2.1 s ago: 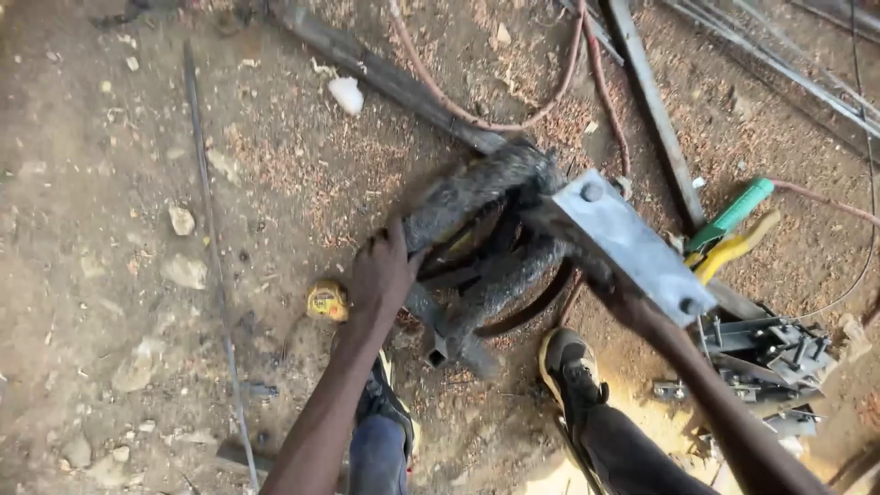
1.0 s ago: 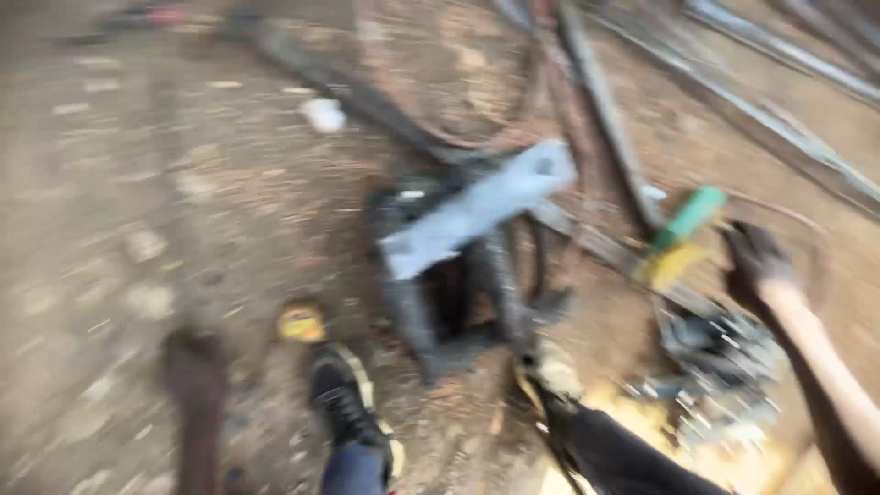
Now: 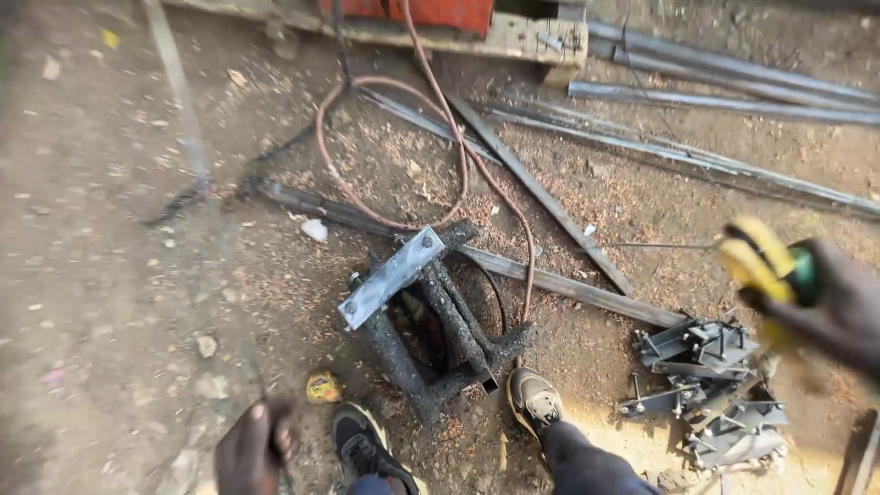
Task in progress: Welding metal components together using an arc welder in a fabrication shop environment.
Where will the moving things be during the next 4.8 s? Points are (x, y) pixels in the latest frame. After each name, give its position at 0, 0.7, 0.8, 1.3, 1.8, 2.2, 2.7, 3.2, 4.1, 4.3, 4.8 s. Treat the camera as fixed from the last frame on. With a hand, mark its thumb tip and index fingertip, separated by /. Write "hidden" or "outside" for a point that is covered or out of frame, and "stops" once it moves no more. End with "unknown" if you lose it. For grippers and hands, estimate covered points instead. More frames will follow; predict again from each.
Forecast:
yellow and green electrode holder: (611, 320) (607, 483) (609, 492) (601, 472) (615, 438) (634, 407) (599, 417) (582, 433) (681, 490) outside outside
long thin metal rod: (247, 357) outside outside outside (213, 492) outside (287, 461) (265, 462) (257, 449) (259, 450) (249, 444)
left hand: (264, 419)/(300, 419) (217, 464)/(247, 459) (236, 455)/(254, 431) (231, 414)/(270, 445) (253, 415)/(260, 427) (251, 434)/(260, 465) (293, 405)/(317, 417) (289, 388)/(300, 423) (289, 391)/(293, 391) (287, 393)/(291, 402) (278, 392)/(281, 390)

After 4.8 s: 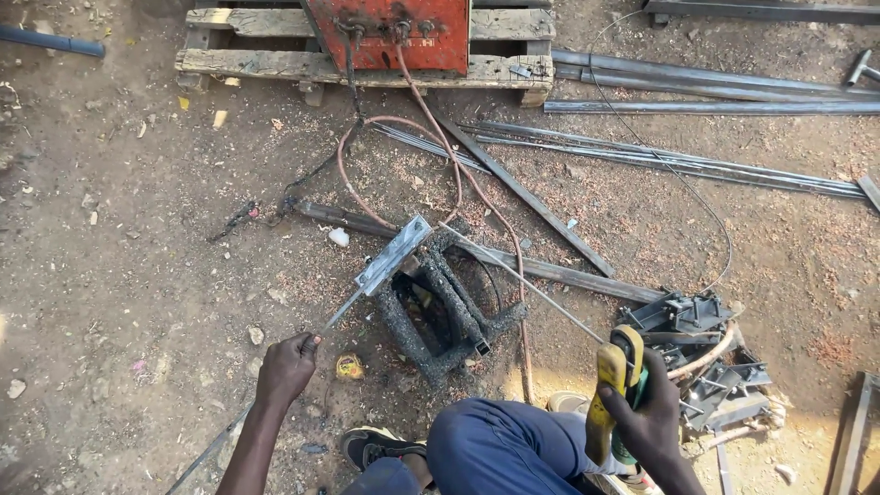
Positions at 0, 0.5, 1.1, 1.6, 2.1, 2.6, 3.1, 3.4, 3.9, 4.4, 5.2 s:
yellow and green electrode holder: (615, 389) (599, 390) (595, 385) (578, 378) (568, 381) (577, 366) (578, 365) (571, 373) (582, 362) (543, 347) (531, 327)
left hand: (314, 346)/(317, 347) (312, 344)/(316, 349) (311, 348)/(310, 339) (306, 351)/(311, 345) (310, 348)/(312, 348) (310, 347)/(312, 355) (308, 345)/(309, 357) (307, 345)/(306, 359) stops
right hand: (604, 385)/(621, 359) (585, 389)/(607, 359) (582, 384)/(603, 356) (564, 381)/(586, 352) (548, 393)/(576, 349) (555, 376)/(583, 338) (560, 373)/(585, 337) (550, 385)/(578, 342) (563, 370)/(585, 333) (532, 340)/(553, 317) (514, 325)/(533, 307)

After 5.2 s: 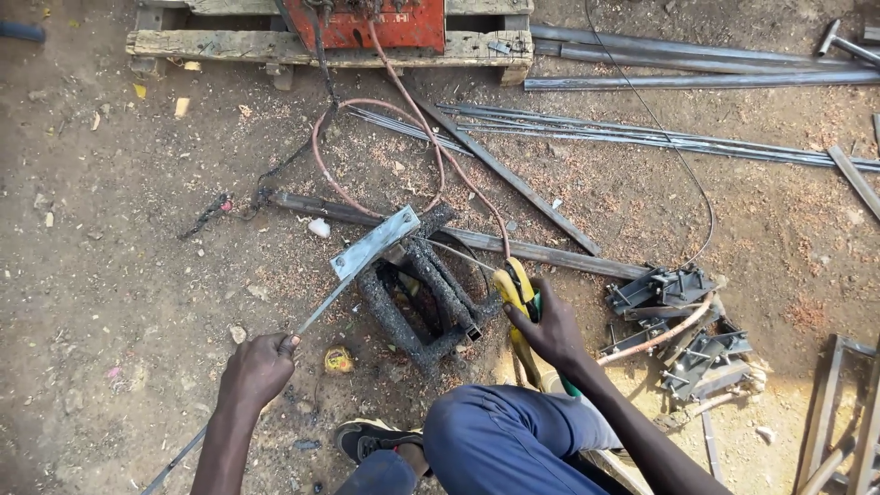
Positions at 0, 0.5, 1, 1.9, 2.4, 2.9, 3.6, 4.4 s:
yellow and green electrode holder: (523, 311) (522, 309) (566, 325) (562, 364) (583, 341) (525, 311) (520, 326) (588, 355)
right hand: (505, 310)/(523, 290) (507, 309)/(525, 287) (545, 325)/(563, 302) (547, 372)/(570, 333) (559, 342)/(582, 318) (506, 312)/(522, 287) (508, 326)/(525, 303) (572, 360)/(591, 331)

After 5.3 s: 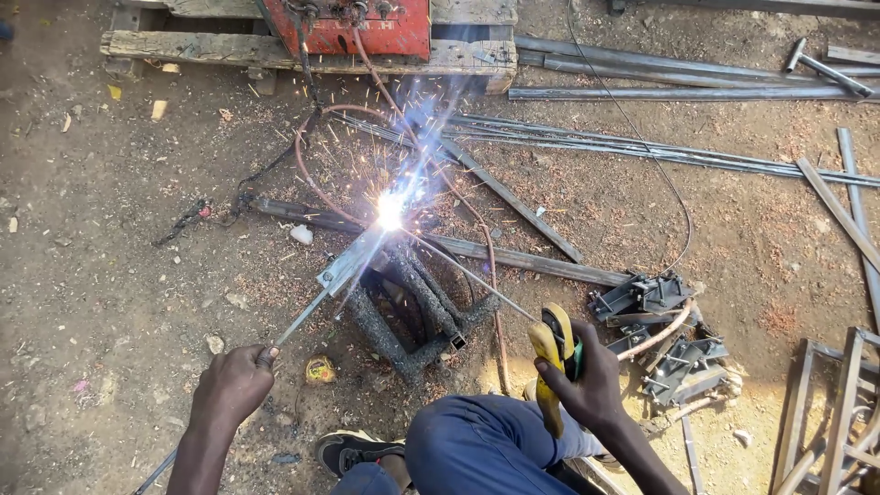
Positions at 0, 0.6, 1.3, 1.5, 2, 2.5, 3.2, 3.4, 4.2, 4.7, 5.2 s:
yellow and green electrode holder: (554, 360) (550, 365) (550, 361) (558, 357) (553, 349) (576, 331) (522, 326) (565, 331) (544, 403) (513, 387) (508, 385)
long thin metal rod: (247, 377) (246, 376) (244, 376) (243, 377) (243, 378) (241, 382) (240, 389) stops
left hand: (264, 359)/(269, 371) (265, 358)/(270, 363) (263, 361)/(272, 375) (263, 359)/(267, 381) (269, 355)/(272, 379) (270, 350)/(271, 376) (284, 347)/(291, 354) (289, 349)/(293, 345) (290, 347)/(290, 332) stops
right hand: (538, 363)/(556, 333) (535, 368)/(554, 334) (533, 366)/(552, 333) (540, 360)/(560, 329) (538, 353)/(557, 324) (550, 332)/(575, 311) (505, 326)/(525, 306) (545, 323)/(564, 307) (523, 418)/(536, 375) (497, 406)/(502, 361) (492, 406)/(498, 362)

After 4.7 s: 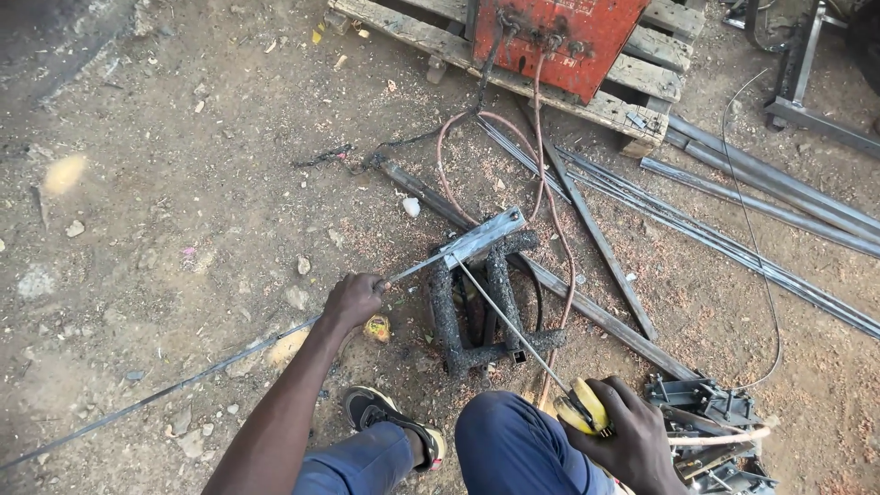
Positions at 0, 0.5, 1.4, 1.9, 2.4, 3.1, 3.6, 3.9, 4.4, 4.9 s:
yellow and green electrode holder: (584, 411) (579, 408) (576, 409) (565, 407) (623, 414) (582, 366) (564, 371) (568, 398) (580, 407) (579, 408)
right hand: (562, 422)/(582, 384) (557, 420)/(577, 383) (557, 418)/(575, 379) (553, 418)/(575, 382) (600, 404)/(626, 382) (562, 353)/(580, 329) (549, 368)/(568, 338) (551, 406)/(566, 382) (563, 414)/(581, 381) (559, 414)/(579, 381)

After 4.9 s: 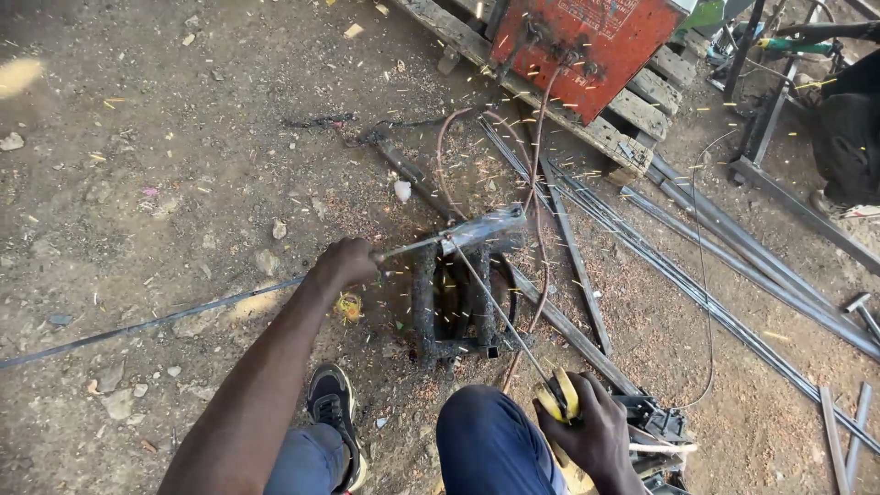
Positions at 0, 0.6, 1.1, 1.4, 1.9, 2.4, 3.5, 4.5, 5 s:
yellow and green electrode holder: (558, 403) (628, 410) (564, 399) (562, 399) (558, 400) (560, 402) (561, 399) (565, 394) (551, 390)
right hand: (537, 407)/(561, 377) (626, 359)/(616, 362) (540, 399)/(569, 401) (540, 400)/(566, 396) (536, 402)/(558, 385) (536, 402)/(563, 391) (537, 398)/(562, 388) (541, 394)/(569, 386) (525, 391)/(552, 372)

